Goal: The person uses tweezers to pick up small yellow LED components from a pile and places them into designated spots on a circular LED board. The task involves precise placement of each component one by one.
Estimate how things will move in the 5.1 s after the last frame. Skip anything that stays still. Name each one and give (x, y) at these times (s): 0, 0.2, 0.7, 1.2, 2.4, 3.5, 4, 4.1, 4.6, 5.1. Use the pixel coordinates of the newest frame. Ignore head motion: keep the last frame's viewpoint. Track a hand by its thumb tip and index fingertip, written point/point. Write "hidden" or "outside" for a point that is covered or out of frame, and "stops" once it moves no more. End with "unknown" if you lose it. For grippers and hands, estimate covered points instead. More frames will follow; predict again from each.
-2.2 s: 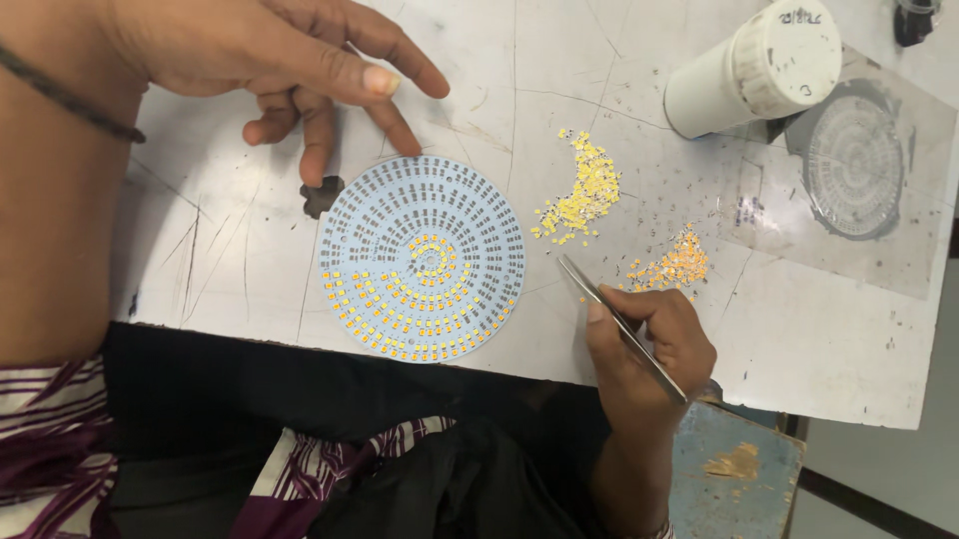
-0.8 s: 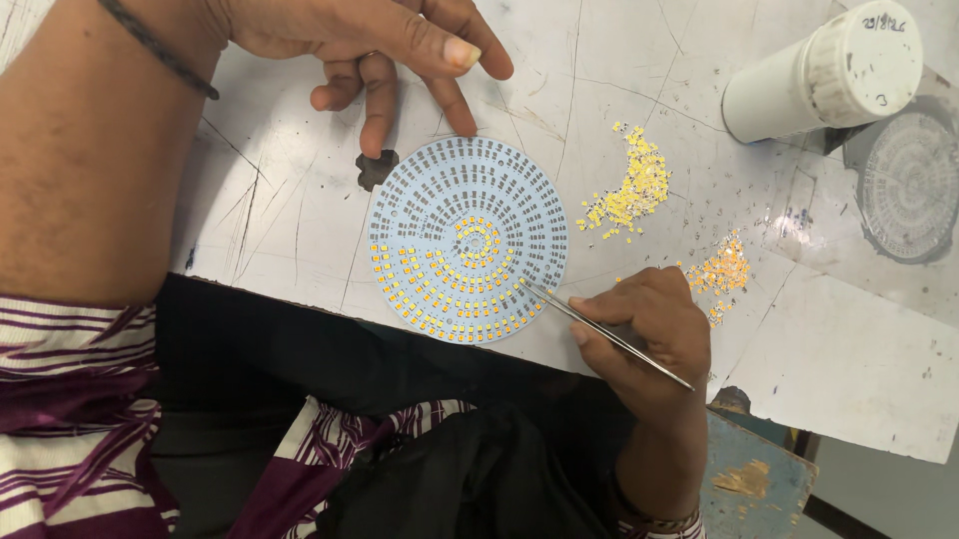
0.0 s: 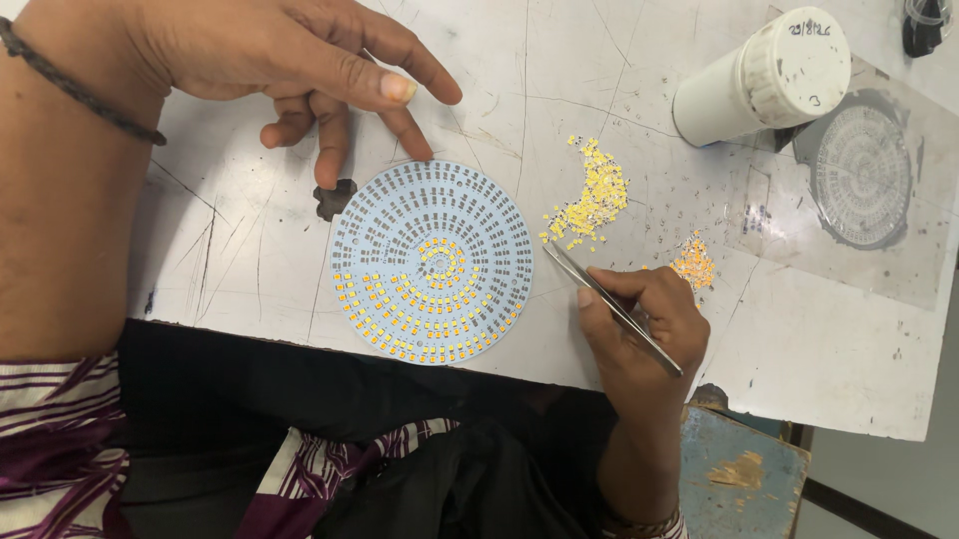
metal tweezers: (614, 308) (621, 307) (616, 310) (581, 337) (635, 321) (570, 405) (652, 379) (656, 368) (647, 329) (563, 399)
small yellow LED chip: (544, 243) (544, 243) (544, 243) (493, 290) hidden hidden hidden hidden hidden hidden
small yellow LED chip: hidden hidden hidden hidden (565, 250) (488, 335) hidden hidden hidden hidden
small yellow LED chip: hidden hidden hidden hidden hidden hidden hidden hidden (597, 250) (485, 328)
left hand: (399, 97)/(437, 81) (396, 100)/(436, 77) (394, 103)/(435, 81) (397, 102)/(434, 85) (392, 98)/(431, 77) (395, 99)/(424, 87) (378, 92)/(414, 77) (376, 91)/(411, 77) (381, 100)/(428, 81) (384, 99)/(419, 82)
right hand: (587, 290)/(600, 276) (594, 288)/(606, 275) (589, 294)/(601, 278) (548, 336)/(556, 308) (605, 301)/(619, 290) (542, 378)/(557, 370) (623, 345)/(632, 338) (634, 335)/(641, 326) (622, 304)/(636, 291) (526, 377)/(538, 362)

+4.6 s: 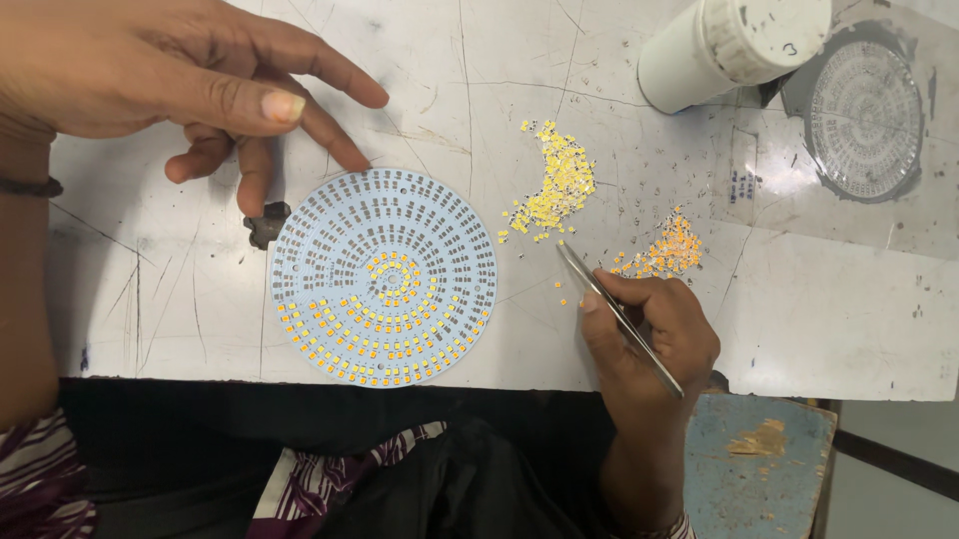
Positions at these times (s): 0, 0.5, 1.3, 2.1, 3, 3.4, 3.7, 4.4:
metal tweezers: (620, 320) (536, 404) (608, 314) (565, 367) (629, 306) (610, 304) (608, 304) (568, 358)
small yellow LED chip: (560, 243) (451, 338) hidden hidden hidden hidden hidden hidden
small yellow LED chip: hidden hidden (537, 243) (471, 322) hidden hidden hidden hidden
small yellow LED chip: hidden hidden hidden hidden hidden (533, 244) (533, 244) (469, 316)
right hand: (592, 297)/(606, 282) (498, 384)/(508, 368) (576, 291)/(590, 279) (522, 359)/(534, 337) (594, 281)/(606, 267) (575, 290)/(589, 269) (575, 292)/(587, 270) (525, 347)/(538, 328)

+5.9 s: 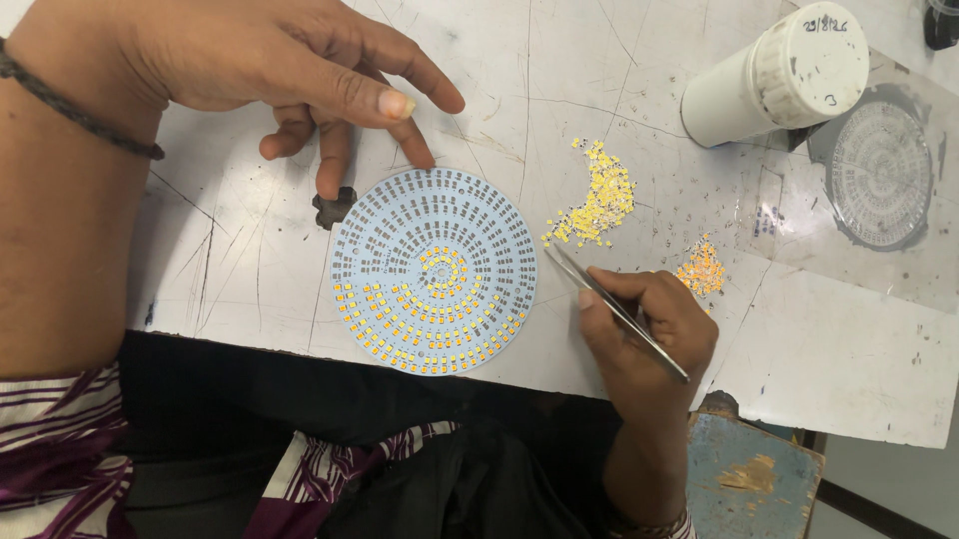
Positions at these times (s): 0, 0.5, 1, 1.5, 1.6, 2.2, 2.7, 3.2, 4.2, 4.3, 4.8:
metal tweezers: (617, 310) (615, 313) (617, 320) (613, 359) (610, 356) (665, 313) (648, 309) (644, 310) (617, 347) (616, 348) (666, 341)
small yellow LED chip: (545, 238) (545, 238) (537, 255) (517, 315) (516, 314) hidden hidden hidden hidden hidden hidden
small yellow LED chip: hidden hidden hidden hidden hidden hidden hidden (573, 244) (523, 307) (522, 307) hidden
right hand: (589, 291)/(602, 276) (585, 291)/(598, 275) (581, 306)/(592, 287) (571, 353)/(581, 328) (570, 352)/(579, 327) (634, 290)/(641, 278) (617, 288)/(630, 272) (613, 292)/(627, 273) (577, 344)/(588, 320) (575, 343)/(585, 320) (620, 314)/(630, 295)

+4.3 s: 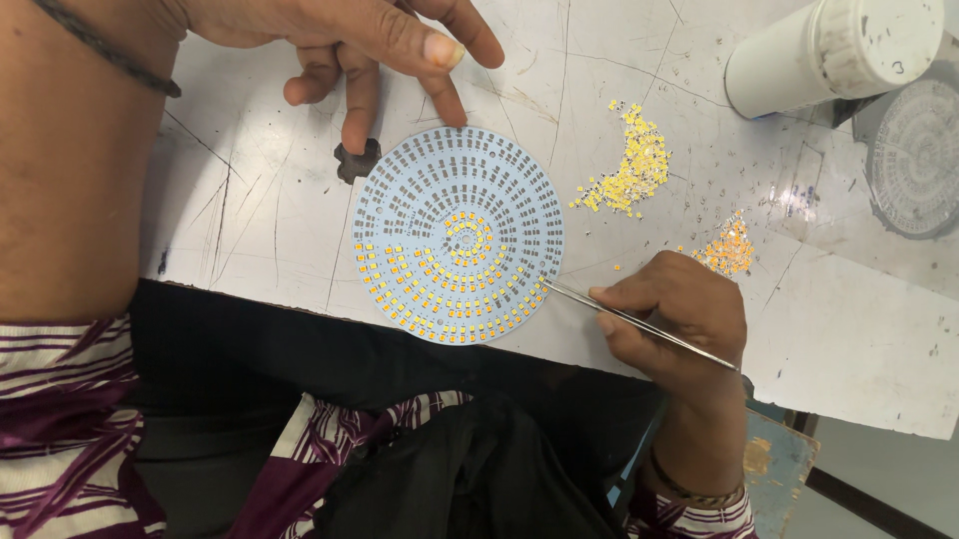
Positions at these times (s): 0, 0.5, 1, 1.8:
metal tweezers: (640, 325) (692, 320) (704, 286) (642, 315)
small yellow LED chip: hidden hidden (636, 211) (538, 273)
right hand: (596, 318)/(608, 295) (644, 291)/(657, 270) (670, 265)/(688, 246) (602, 315)/(610, 287)

